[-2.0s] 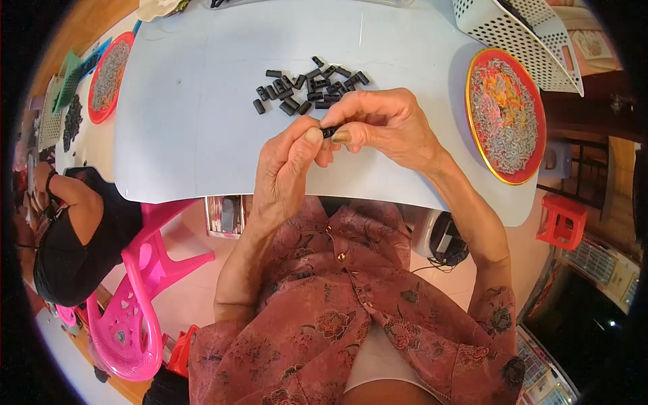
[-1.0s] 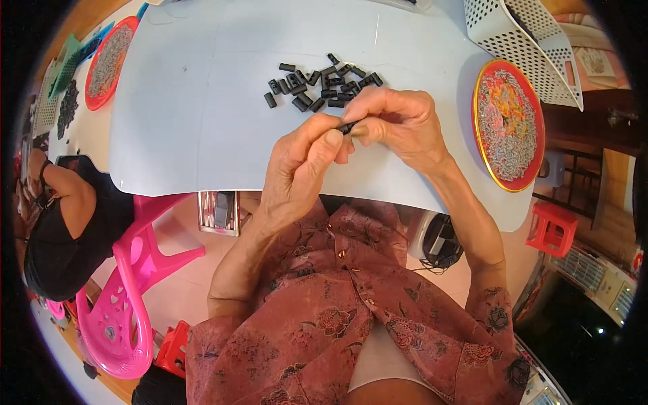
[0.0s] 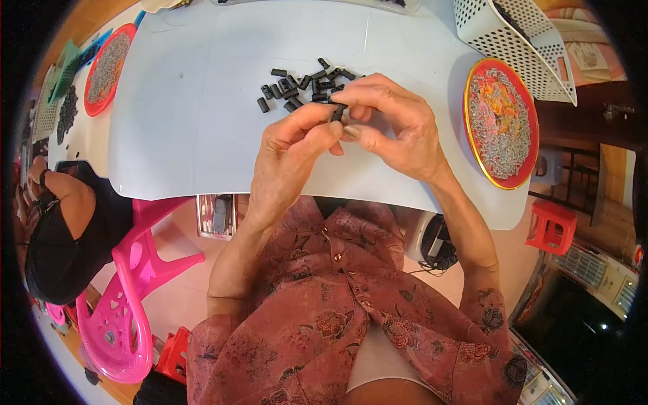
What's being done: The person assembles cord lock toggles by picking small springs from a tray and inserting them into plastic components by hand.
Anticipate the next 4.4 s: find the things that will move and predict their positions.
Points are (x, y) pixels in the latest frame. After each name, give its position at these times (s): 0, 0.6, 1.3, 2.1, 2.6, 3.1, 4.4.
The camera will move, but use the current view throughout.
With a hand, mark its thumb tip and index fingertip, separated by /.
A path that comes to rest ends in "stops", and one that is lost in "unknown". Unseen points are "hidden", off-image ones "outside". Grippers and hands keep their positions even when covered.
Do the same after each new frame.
black cord lock toggle: (338, 113) (339, 118) (340, 124) (342, 122) (334, 122) (369, 130) hidden
left hand: (337, 129)/(347, 122) (335, 128)/(347, 136) (332, 124)/(351, 130) (331, 120)/(349, 124) (317, 117)/(341, 118) (318, 138)/(327, 156) (329, 148)/(335, 148)
right hand: (351, 134)/(342, 103) (344, 133)/(341, 103) (346, 131)/(345, 110) (341, 135)/(345, 111) (339, 134)/(338, 106) (366, 143)/(379, 109) (349, 55)/(347, 49)

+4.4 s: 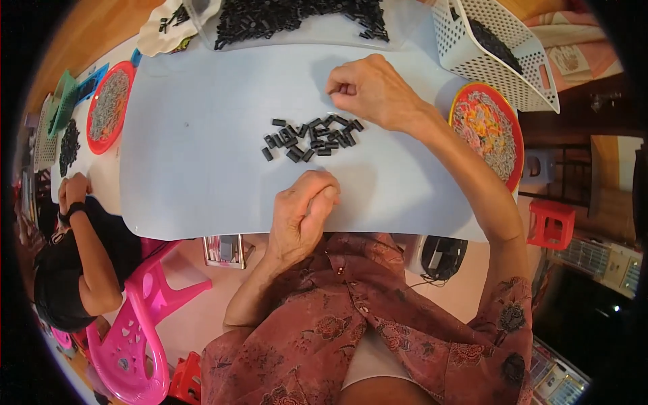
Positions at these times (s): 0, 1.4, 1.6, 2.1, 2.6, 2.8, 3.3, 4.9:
black cord lock barrel: hidden (336, 162) (335, 159) (331, 176) (324, 175) (322, 176) stops
left hand: (329, 190)/(334, 189) (324, 164)/(339, 156) (324, 164)/(339, 154) (336, 180)/(343, 175) (319, 181)/(328, 180) (320, 183)/(327, 178) (316, 186)/(325, 181) (313, 183)/(320, 179)
right hand: (340, 98)/(338, 92) (353, 171)/(339, 155) (355, 171)/(345, 154) (356, 182)/(342, 172) (380, 70)/(376, 68) (377, 78)/(374, 73) (361, 108)/(367, 106) (477, 121)/(477, 114)

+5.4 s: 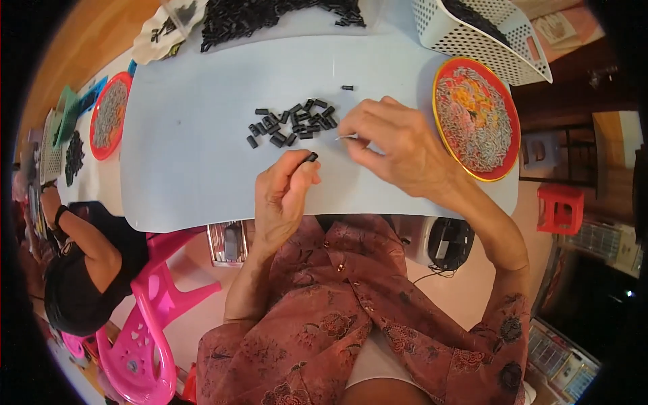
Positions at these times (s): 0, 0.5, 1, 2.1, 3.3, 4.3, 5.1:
small black cord lock plunger: (348, 88) (348, 88) (348, 88) hidden (321, 154) stops
small metal spring: (345, 137) (330, 147) (315, 157) hidden hidden hidden hidden
right hand: (356, 144)/(356, 137) (339, 163)/(339, 156) (329, 152)/(323, 145) (321, 64)/(313, 58) (334, 153)/(320, 146) (330, 154)/(322, 150) (334, 151)/(324, 141)

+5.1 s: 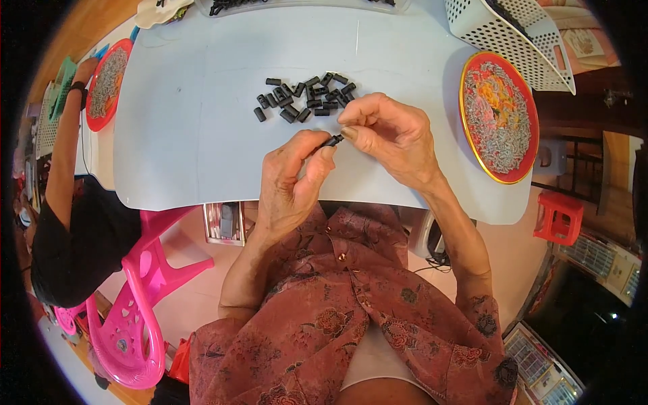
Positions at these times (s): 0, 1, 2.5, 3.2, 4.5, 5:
small black cord lock plunger: (340, 137) (339, 136) (332, 136) (331, 134) (329, 134) (328, 125)
left hand: (329, 152)/(329, 142) (332, 149)/(331, 136) (325, 148)/(327, 145) (320, 142)/(327, 145) (317, 142)/(327, 145) (315, 140)/(325, 144)
right hand: (353, 132)/(343, 120) (350, 134)/(347, 123) (345, 134)/(341, 131) (343, 133)/(330, 123) (342, 133)/(332, 125) (338, 142)/(329, 127)

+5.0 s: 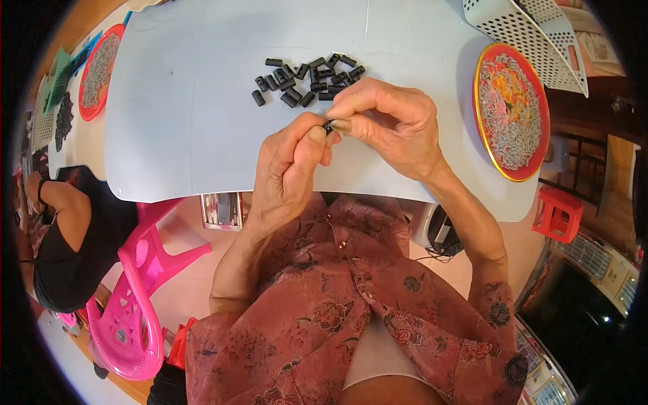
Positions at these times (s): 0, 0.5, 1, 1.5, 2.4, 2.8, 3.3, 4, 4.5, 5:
black cord lock barrel: (328, 128) (329, 112) (339, 112) (344, 112) (343, 111) (345, 102) stops
small black cord lock plunger: (333, 112) (331, 103) (340, 102) (348, 102) (347, 103) (349, 95) hidden hidden hidden hidden
left hand: (319, 128)/(329, 132) (314, 115)/(343, 123) (322, 112)/(346, 121) (326, 112)/(354, 120) (325, 113)/(353, 107) (332, 114)/(348, 98) (347, 116)/(362, 102) (339, 108)/(354, 103) (340, 108)/(357, 107) (336, 112)/(356, 111)
right hand: (344, 131)/(334, 114) (336, 127)/(327, 88) (346, 120)/(343, 90) (347, 119)/(346, 90) (344, 123)/(343, 90) (352, 115)/(341, 85) (365, 108)/(355, 86) (347, 117)/(345, 81) (346, 117)/(348, 91) (350, 116)/(351, 88)

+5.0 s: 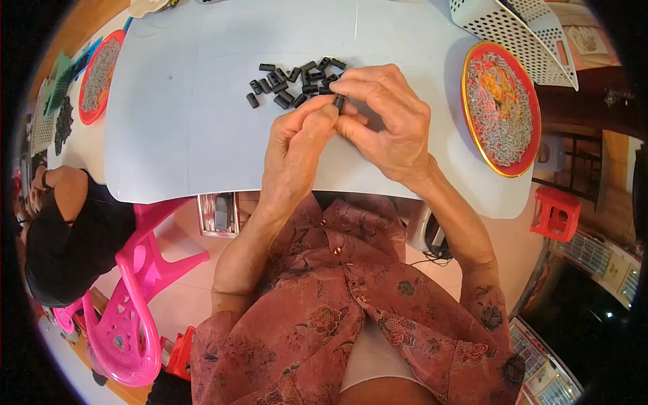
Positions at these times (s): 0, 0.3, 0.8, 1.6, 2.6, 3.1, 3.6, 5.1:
left hand: (328, 111)/(347, 110) (327, 116)/(344, 108) (321, 104)/(348, 104) (315, 106)/(335, 104) (347, 132)/(361, 138) stops
right hand: (341, 115)/(341, 87) (339, 117)/(341, 92) (339, 115)/(335, 84) (348, 118)/(344, 86) outside outside (397, 9)/outside outside

